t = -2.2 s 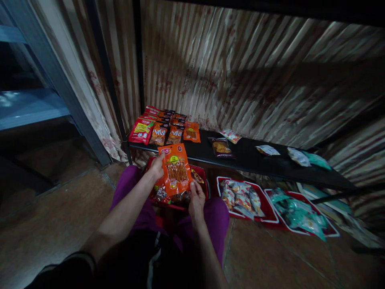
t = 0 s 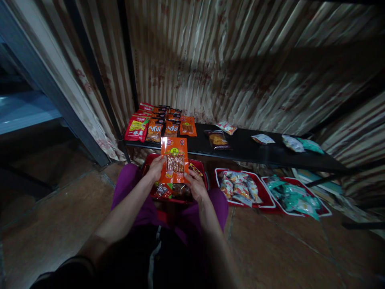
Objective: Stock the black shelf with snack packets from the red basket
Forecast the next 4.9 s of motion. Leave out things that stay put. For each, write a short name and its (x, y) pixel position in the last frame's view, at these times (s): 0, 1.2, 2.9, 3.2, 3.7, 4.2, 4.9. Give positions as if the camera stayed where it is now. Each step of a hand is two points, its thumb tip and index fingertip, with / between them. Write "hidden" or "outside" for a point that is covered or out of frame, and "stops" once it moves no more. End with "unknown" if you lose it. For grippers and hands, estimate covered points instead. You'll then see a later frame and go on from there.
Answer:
orange snack stick packet: (174, 161) (180, 158) (193, 159) (196, 140) (190, 133) (189, 137) (189, 136)
left hand: (169, 156)/(169, 156) (179, 171)/(178, 157) (190, 158)/(189, 155) (188, 142)/(189, 133) (188, 135)/(192, 130) (186, 139)/(190, 134) (187, 138)/(188, 137)
right hand: (184, 173)/(184, 169) (188, 171)/(193, 161) (200, 164)/(201, 163) (203, 142)/(204, 142) unknown

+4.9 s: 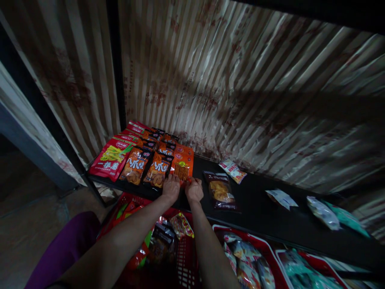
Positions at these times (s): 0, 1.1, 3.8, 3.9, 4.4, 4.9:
orange snack stick packet: hidden hidden (140, 234) (142, 233) (147, 272) outside
right hand: (189, 181)/(189, 178) (189, 183)/(189, 179) (147, 232)/(146, 237) unknown

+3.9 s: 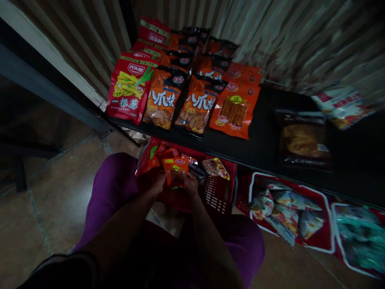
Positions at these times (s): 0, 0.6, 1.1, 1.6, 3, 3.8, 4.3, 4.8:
orange snack stick packet: (176, 173) (190, 218) (198, 277) (188, 288) (198, 243) (200, 243) (191, 277) (202, 264)
left hand: (169, 172)/(169, 172) (184, 200)/(179, 199) (175, 252)/(177, 232) (152, 273)/(157, 253) (164, 263)/(171, 231) (164, 262)/(170, 231) (168, 221)/(165, 178) (180, 164)/(184, 162)

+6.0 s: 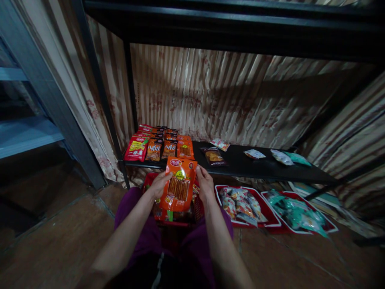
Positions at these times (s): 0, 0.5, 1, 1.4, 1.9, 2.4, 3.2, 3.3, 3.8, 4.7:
orange snack stick packet: (179, 185) (180, 186) (176, 176) (180, 172) (177, 173) (176, 171) (187, 169) (188, 173) (184, 176) (184, 183)
left hand: (174, 173)/(175, 173) (175, 173)/(175, 174) (170, 162)/(169, 164) (174, 177)/(174, 172) (174, 188)/(175, 170) (174, 190)/(175, 170) (183, 185)/(187, 180) (178, 180)/(179, 177) (179, 188)/(177, 184) unknown
right hand: (197, 167)/(195, 166) (196, 167)/(195, 166) (189, 184)/(188, 182) (192, 181)/(192, 179) (185, 188)/(188, 177) (186, 186)/(190, 174) (185, 184)/(185, 176) (192, 183)/(189, 180) (192, 184)/(191, 184) (190, 193)/(189, 188)

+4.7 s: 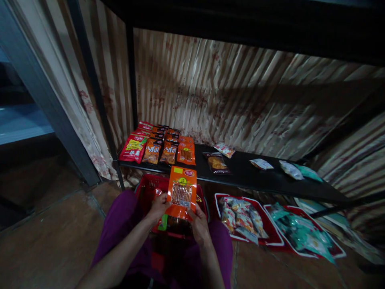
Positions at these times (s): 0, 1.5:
orange snack stick packet: (182, 193) (187, 156)
right hand: (188, 207)/(187, 200) (193, 161)/(193, 159)

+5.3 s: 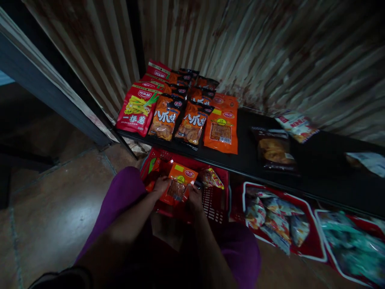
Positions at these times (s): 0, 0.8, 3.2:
orange snack stick packet: (179, 186) (183, 213) (181, 208)
left hand: (173, 174)/(172, 175) (172, 200)/(172, 194) (167, 205)/(170, 192)
right hand: (189, 183)/(186, 184) (208, 214)/(207, 205) unknown

